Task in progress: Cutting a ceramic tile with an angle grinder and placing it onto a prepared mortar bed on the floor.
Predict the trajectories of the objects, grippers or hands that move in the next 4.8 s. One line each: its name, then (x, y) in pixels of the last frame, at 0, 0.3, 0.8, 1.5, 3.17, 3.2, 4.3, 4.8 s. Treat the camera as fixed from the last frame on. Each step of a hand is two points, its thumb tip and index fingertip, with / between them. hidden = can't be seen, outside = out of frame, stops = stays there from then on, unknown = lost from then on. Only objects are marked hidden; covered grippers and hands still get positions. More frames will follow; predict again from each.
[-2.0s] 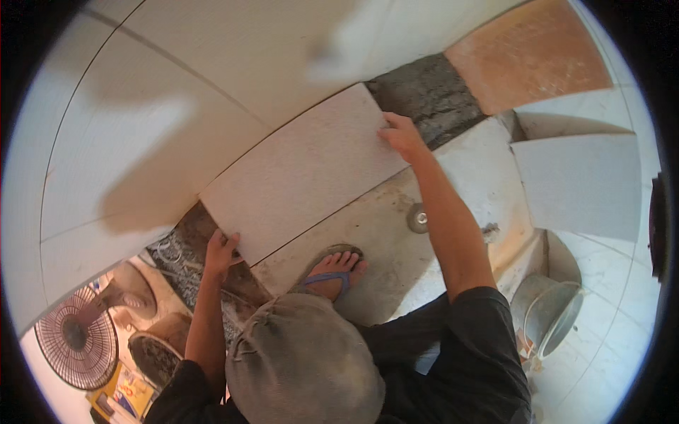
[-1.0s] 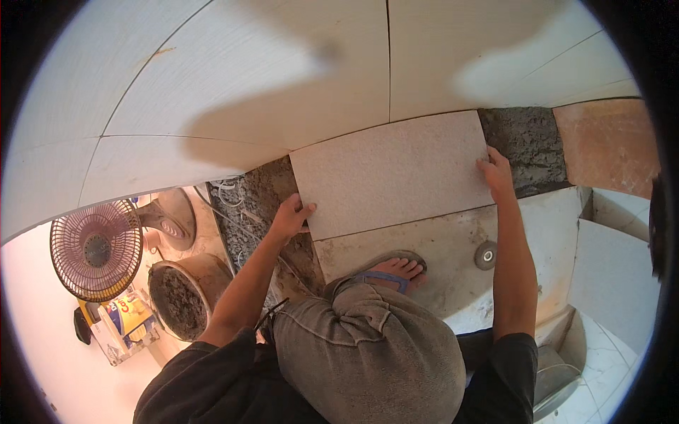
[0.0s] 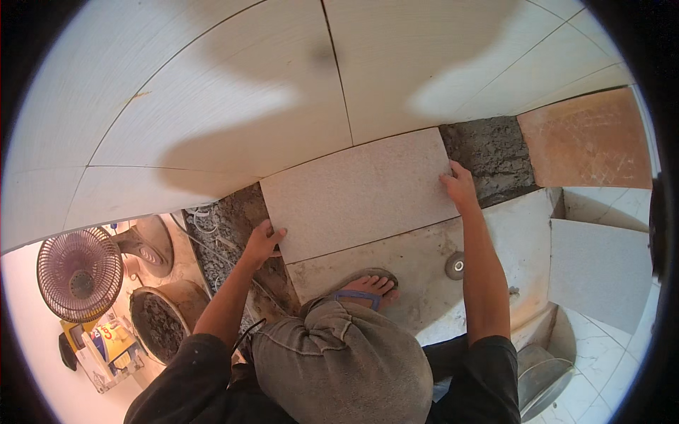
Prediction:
light grey rectangular ceramic tile: (359, 194) (358, 194) (376, 194) (467, 286) (491, 321) stops
blue and silver angle grinder: hidden hidden hidden (464, 387) (465, 384) (463, 385) (489, 355) (501, 349)
left hand: (286, 229)/(282, 225) (284, 229)/(279, 225) (293, 230)/(289, 222) (457, 173)/(440, 172) (509, 265)/(525, 259) (505, 269)/(521, 262) (481, 336)/(476, 333) (496, 330)/(496, 319)
right hand: (443, 176)/(444, 163) (440, 175)/(445, 163) (469, 173)/(471, 170) (444, 350)/(450, 343) (435, 379)/(439, 383) (435, 380)/(440, 386) (443, 348)/(465, 337) (453, 344)/(478, 334)

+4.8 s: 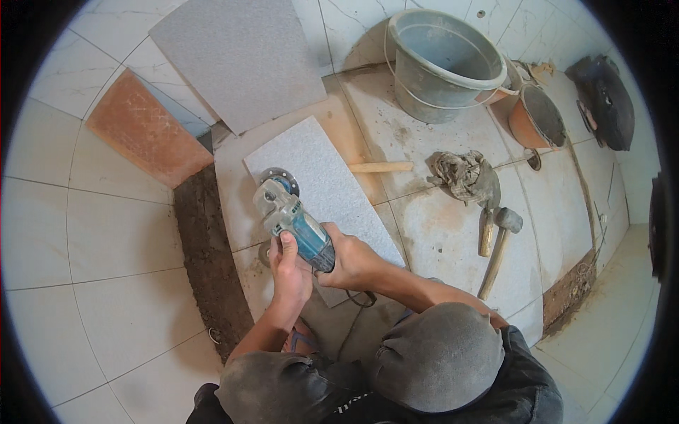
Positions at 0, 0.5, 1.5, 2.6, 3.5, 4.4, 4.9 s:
light grey rectangular ceramic tile: (321, 205) (321, 205) (321, 205) (321, 205) (309, 205) (240, 250) (250, 245)
blue and silver angle grinder: (297, 223) (275, 214) (268, 216) (402, 171) (451, 200) (291, 203) (283, 234)
left hand: (283, 232)/(292, 218) (257, 226)/(274, 209) (249, 230)/(265, 208) (354, 261)/(351, 232) (353, 252)/(370, 229) (295, 323)/(300, 297) (337, 339)/(325, 321)
right hand: (320, 272)/(321, 230) (299, 261)/(301, 219) (298, 260)/(298, 213) (397, 230)/(410, 179) (450, 235)/(455, 204) (327, 220)/(321, 180) (329, 247)/(319, 202)

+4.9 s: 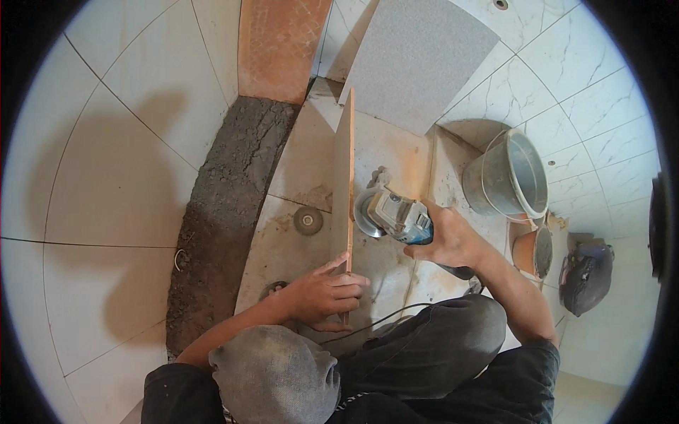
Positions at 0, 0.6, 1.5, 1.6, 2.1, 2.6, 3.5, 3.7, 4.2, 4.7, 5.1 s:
blue and silver angle grinder: (408, 222) (404, 232) (403, 222) (403, 220) (403, 222) (404, 236) (395, 221) (394, 217) (390, 208) (387, 193) (386, 184)
right hand: (413, 251)/(418, 215) (410, 259)/(415, 225) (411, 250)/(413, 212) (411, 250)/(412, 211) (410, 249)/(415, 214) (415, 260)/(415, 221) (404, 248)/(410, 212) (403, 245)/(410, 209) (399, 236)/(410, 204) (394, 220)/(405, 187) (392, 211)/(405, 183)

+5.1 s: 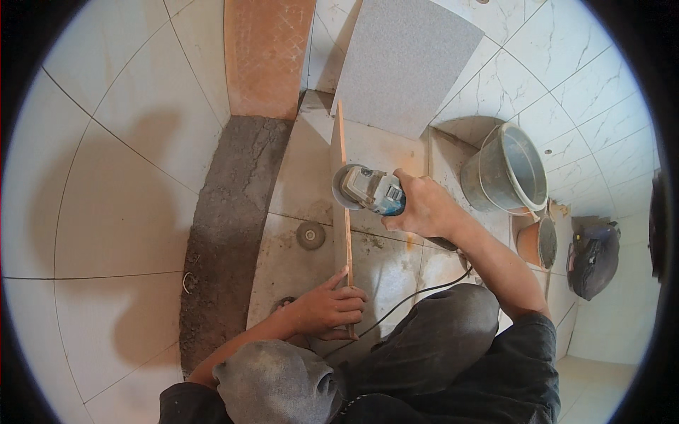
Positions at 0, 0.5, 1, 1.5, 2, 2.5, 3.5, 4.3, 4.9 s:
blue and silver angle grinder: (383, 194) (381, 184) (380, 177) (377, 167) (376, 158) (375, 146) (381, 110) (389, 129) (389, 137)
right hand: (391, 220)/(402, 190) (390, 211)/(400, 181) (388, 203)/(397, 175) (385, 195)/(393, 165) (381, 183)/(390, 155) (377, 170)/(387, 145) (374, 126)/(392, 114) (373, 127)/(385, 130) (374, 137)/(387, 137)

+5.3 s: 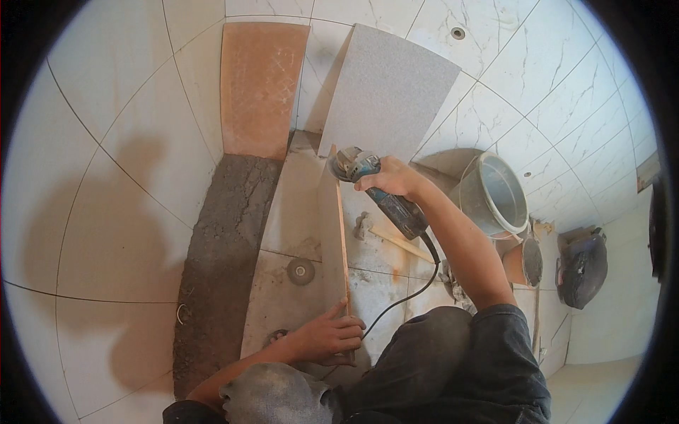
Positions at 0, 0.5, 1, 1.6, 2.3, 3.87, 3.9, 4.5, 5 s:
blue and silver angle grinder: (375, 183) (376, 195) (374, 208) (378, 234) (400, 266) (396, 300) (395, 301) (399, 292) (399, 311)
left hand: (352, 359)/(352, 345) (350, 358)/(352, 344) (350, 361)/(352, 344) (351, 361)/(354, 343) (345, 360)/(361, 360) (349, 357)/(337, 299) stops
right hand: (360, 188)/(372, 185) (365, 203)/(373, 195) (367, 222)/(377, 210) (376, 257)/(386, 232) (398, 293)/(401, 261) (401, 324)/(407, 290) (403, 325)/(407, 291) (401, 319)/(409, 286) (407, 337)/(413, 304)

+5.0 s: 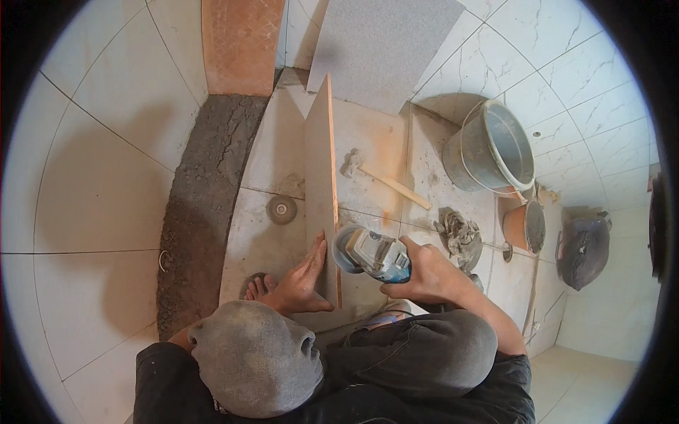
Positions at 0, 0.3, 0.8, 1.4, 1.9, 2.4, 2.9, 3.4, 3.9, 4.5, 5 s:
blue and silver angle grinder: (385, 258) (392, 245) (386, 253) (385, 246) (387, 268) (404, 270) (384, 293) (381, 241) (382, 276) (384, 210) (388, 283)
right hand: (391, 288)/(402, 250) (393, 278)/(406, 243) (390, 283)/(402, 248) (387, 276)/(398, 243) (392, 295)/(399, 259) (407, 299)/(416, 263) (396, 319)/(397, 274) (398, 266)/(400, 231) (400, 295)/(400, 256) (396, 239)/(405, 207) (405, 306)/(403, 266)

